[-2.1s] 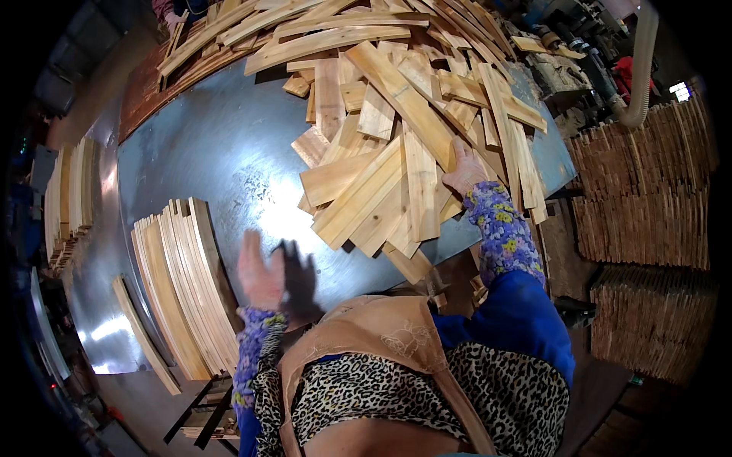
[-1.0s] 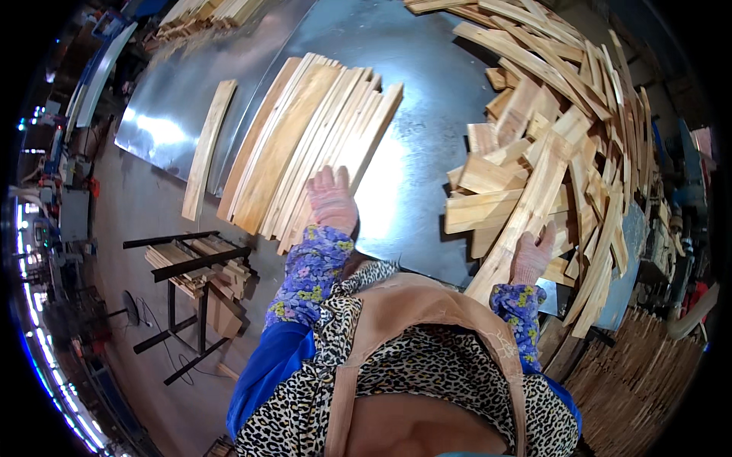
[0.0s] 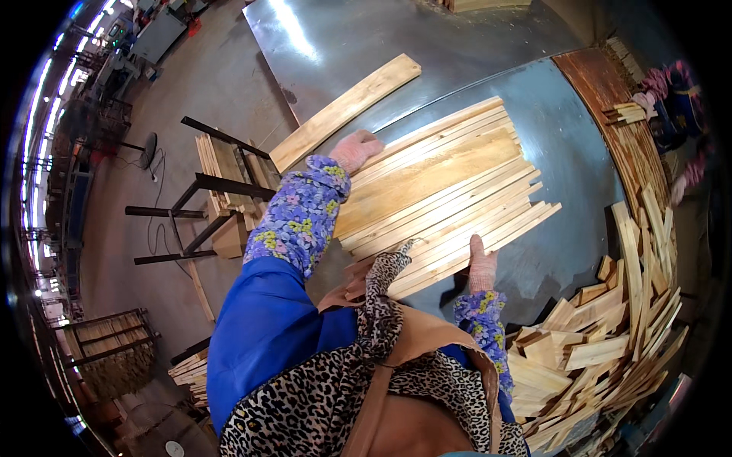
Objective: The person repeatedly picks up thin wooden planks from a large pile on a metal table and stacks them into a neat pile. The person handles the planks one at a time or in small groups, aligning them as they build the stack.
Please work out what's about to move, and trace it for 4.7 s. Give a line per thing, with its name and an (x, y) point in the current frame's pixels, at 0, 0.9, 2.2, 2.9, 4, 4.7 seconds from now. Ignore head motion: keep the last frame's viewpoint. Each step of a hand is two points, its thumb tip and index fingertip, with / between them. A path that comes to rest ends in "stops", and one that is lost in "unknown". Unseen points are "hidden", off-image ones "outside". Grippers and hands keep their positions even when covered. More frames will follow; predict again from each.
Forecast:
row of stacked wooden planks: (429, 194) (343, 78) (344, 66) stops
reddish wooden plank: (412, 139) (317, 40) hidden hidden hidden hidden
long pale wooden plank: (480, 248) (380, 123) (368, 89) stops
pale flat wooden plank: (347, 109) (309, 30) hidden (301, 39) (301, 39) hidden
light wooden plank: hidden hidden (530, 405) (544, 266) (465, 184) (293, 33)
yellowish wooden plank: hidden hidden (539, 383) (509, 241) (472, 215) (530, 272)
tan wooden plank: hidden hidden (541, 337) (497, 197) (502, 192) (502, 192)
left hand: (380, 146)/(372, 143) (298, 50)/(296, 52) (533, 355)/(541, 341) (421, 236)/(426, 210) (423, 221)/(440, 211) (284, 47)/(286, 39)
right hand: (474, 234)/(490, 233) (361, 97)/(396, 110) (535, 392)/(520, 411) (480, 251)/(509, 274) (388, 232)/(440, 252) (521, 248)/(539, 264)

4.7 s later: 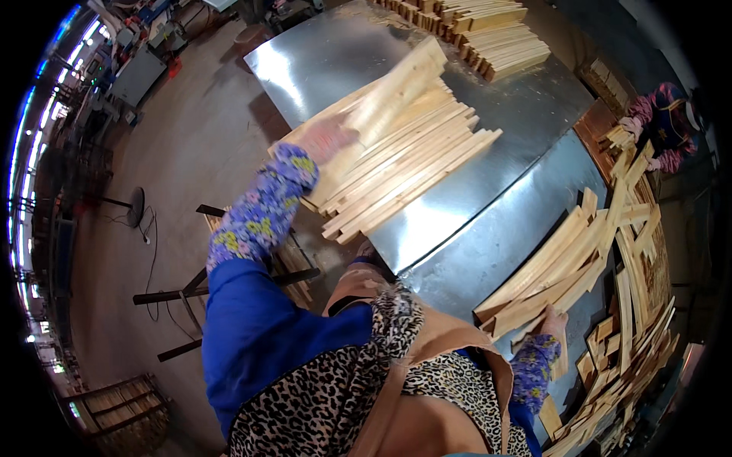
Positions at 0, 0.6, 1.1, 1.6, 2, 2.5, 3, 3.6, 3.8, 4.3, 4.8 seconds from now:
light wooden plank: (372, 120) (346, 110) stops
yellowish wooden plank: (560, 320) (438, 192) (438, 188) (438, 188) hidden hidden hidden hidden hidden hidden hidden
tan wooden plank: (555, 299) (555, 299) (561, 291) (483, 228) (465, 192) hidden hidden hidden hidden hidden hidden
tan wooden plank: (538, 265) (538, 265) (538, 265) (538, 265) (538, 265) (538, 265) (548, 270) (449, 194) (455, 190) hidden hidden
light wooden plank: hidden (555, 259) (555, 259) (555, 259) (555, 259) (539, 291) (547, 308) (535, 268) (477, 220) (472, 201) (472, 201)
brown-streaked wooden plank: (554, 328) (554, 328) (554, 328) (554, 328) (554, 328) (554, 328) (554, 328) (554, 328) (554, 328) (546, 307) (508, 265)
left hand: (356, 134)/(345, 116) (321, 115)/(323, 120) (411, 149)/(417, 139) (465, 245)/(460, 234) (413, 213)/(411, 180) (428, 203)/(438, 176) (517, 298)/(518, 291) (421, 229)/(421, 204) (420, 220)/(417, 201) (434, 234)/(431, 206) (497, 286)/(485, 279)
right hand: (552, 302)/(562, 308) (415, 216)/(432, 221) (516, 312)/(531, 315) (505, 287)/(529, 293) (418, 238)/(423, 240) (505, 329)/(524, 330) (510, 315)/(511, 314) (485, 295)/(512, 295) (423, 273)/(440, 258) (548, 341)/(565, 328) (542, 302)/(564, 292)

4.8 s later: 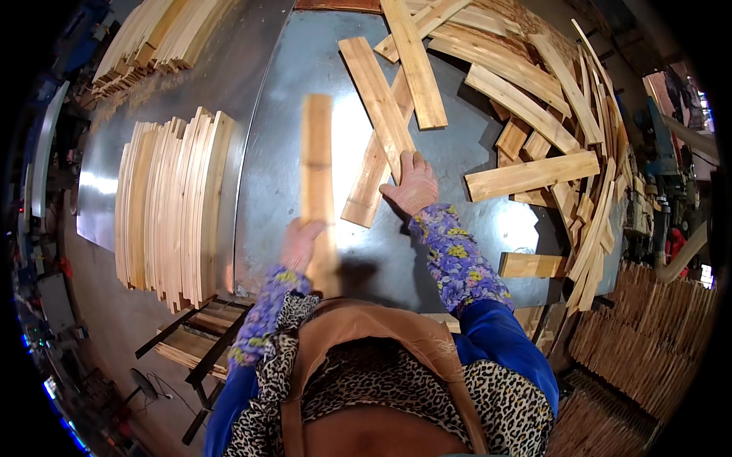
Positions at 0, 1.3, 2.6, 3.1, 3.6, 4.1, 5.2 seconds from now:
brown-streaked wooden plank: (318, 189) (317, 113) hidden hidden hidden hidden hidden
knotty wooden plank: (381, 105) (334, 113) hidden hidden hidden hidden hidden
yellowish wooden plank: (414, 59) (425, 11) hidden hidden hidden hidden hidden
golden wooden plank: (533, 175) (533, 175) (533, 175) (517, 170) (459, 142) (434, 129) (394, 170)
whitish wooden plank: (524, 105) (524, 105) (524, 105) (524, 105) (507, 95) (431, 141) (392, 182)
bundle of wooden planks: hidden hidden hidden hidden (480, 63) (480, 63) (389, 160)
left hand: (315, 223)/(309, 222) (309, 143)/(332, 151) (227, 284)/(207, 263) (420, 218)/(418, 174) (433, 200)/(436, 198) (438, 187)/(447, 182) (407, 212)/(389, 203)
right hand: (386, 188)/(407, 154) (385, 35)/(416, 27) (318, 220)/(324, 203) (471, 178)/(469, 178) (547, 142)/(549, 112) (482, 89)/(487, 75) (423, 199)/(426, 185)

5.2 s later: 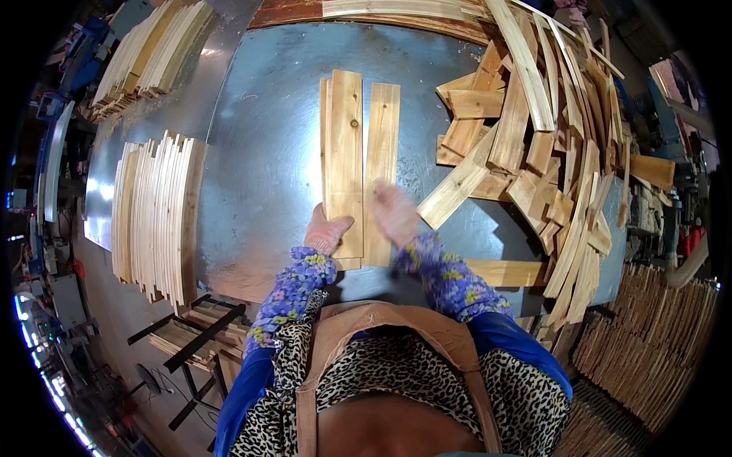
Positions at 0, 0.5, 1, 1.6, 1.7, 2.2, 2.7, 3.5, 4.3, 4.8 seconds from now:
bundle of wooden planks: (347, 166) (306, 179) (307, 167) (343, 155) (336, 154) (326, 154) (255, 192) (216, 215) stops
whitish wooden plank: (523, 59) (523, 59) (519, 53) (365, 145) (360, 145) (349, 143) hidden hidden hidden hidden
tan wooden plank: (512, 114) (512, 114) (512, 114) (512, 114) (515, 87) (480, 108) (276, 155) hidden hidden hidden
yellowish wooden plank: hidden hidden hidden hidden hidden hidden hidden (481, 149) (443, 186) (368, 222)
wide golden wooden plank: hidden hidden hidden hidden hidden (564, 264) (564, 264) (560, 255) (576, 207) (406, 146)
left hand: (351, 218)/(338, 208) (287, 204)/(314, 211) (293, 199)/(321, 198) (323, 191)/(349, 190) (315, 192)/(341, 192) (304, 193)/(335, 191) (251, 238)/(260, 218) (233, 246)/(201, 227) (420, 216)/(416, 205) (337, 262)/(325, 251)
right hand: (367, 205)/(375, 190) (324, 164)/(315, 171) (534, 123)/(548, 105) (435, 159)/(454, 142) (449, 141)/(474, 127) (457, 148)/(465, 148) (302, 236)/(309, 226) (525, 283)/(534, 282) (536, 261)/(552, 240) (428, 168)/(425, 150)

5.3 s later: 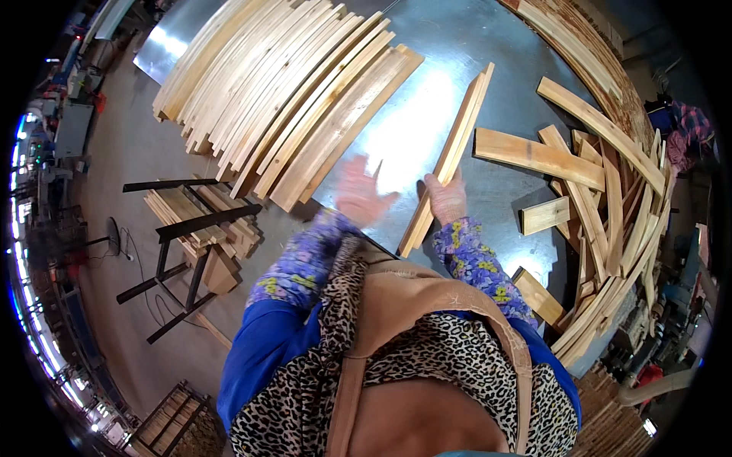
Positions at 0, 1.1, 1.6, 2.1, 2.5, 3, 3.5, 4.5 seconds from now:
yellowish wooden plank: (455, 158) (346, 107) hidden hidden hidden hidden hidden hidden
wide golden wooden plank: (446, 158) (338, 103) hidden hidden hidden hidden hidden hidden
orange wooden plank: (540, 158) (535, 154) (514, 126) (527, 148) (507, 140) (449, 124) (529, 158) (471, 156)
light wooden plank: hidden (620, 187) (614, 184) (545, 166) (520, 152) (465, 133) (538, 170) (482, 171)
golden wooden plank: hidden (617, 199) (617, 199) (617, 199) (588, 173) (474, 133) stops
brown-streaked wooden plank: hidden (573, 199) (573, 199) (573, 199) (573, 199) (558, 183) (542, 189) (542, 189)
long yellowish wooden plank: hidden hidden (618, 239) (618, 239) (618, 239) (618, 239) (618, 239) (588, 191)
left hand: (392, 193)/(378, 164) (436, 170)/(440, 130) (435, 177)/(428, 141) (448, 196)/(440, 162) (434, 153)/(425, 142) (377, 149)/(374, 157) (448, 176)/(444, 184) (384, 196)/(384, 185)
right hand: (428, 176)/(448, 166) (501, 153)/(493, 160) (570, 161)/(573, 165) (555, 198)/(573, 200) (531, 198)/(553, 191) (593, 236)/(603, 235) (477, 213)/(480, 203) (580, 199)/(580, 191)

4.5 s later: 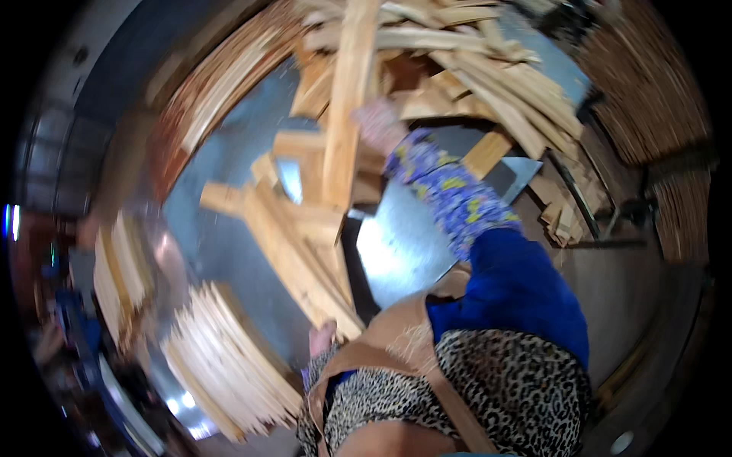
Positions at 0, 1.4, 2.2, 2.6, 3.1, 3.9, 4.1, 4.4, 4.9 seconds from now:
orange wooden plank: (295, 263) (259, 312) (132, 249) (132, 250) (120, 280) hidden hidden hidden hidden
light wooden plank: (305, 260) (266, 309) (134, 246) (134, 248) (123, 278) hidden hidden hidden hidden
golden wooden plank: (329, 268) (329, 268) (329, 268) (329, 268) (329, 268) (248, 325) stops
knotty wooden plank: (274, 209) (241, 206) (274, 196) (280, 194) (245, 283) (222, 311) (233, 315) stops
brown-streaked wooden plank: (356, 147) (356, 147) (356, 147) (356, 147) (356, 147) (356, 147) (356, 147) (351, 216) (268, 300)
long yellowish wooden plank: (349, 103) (293, 300) (140, 241) (140, 243) hidden hidden hidden hidden hidden
left hand: (333, 320)/(329, 312) (323, 341)/(290, 344) (152, 264)/(138, 267) (156, 274)/(147, 276) (200, 312)/(188, 304) (273, 335)/(258, 326) (272, 333)/(257, 325) (344, 241)/(345, 239) (292, 334)/(286, 341)
right hand: (357, 114)/(353, 107) (305, 198)/(291, 186) (350, 188)/(329, 159) (351, 186)/(329, 157) (305, 330)/(312, 299) (314, 328)/(301, 316) (354, 224)/(339, 207) (387, 212)/(382, 187) (368, 170)/(382, 143)

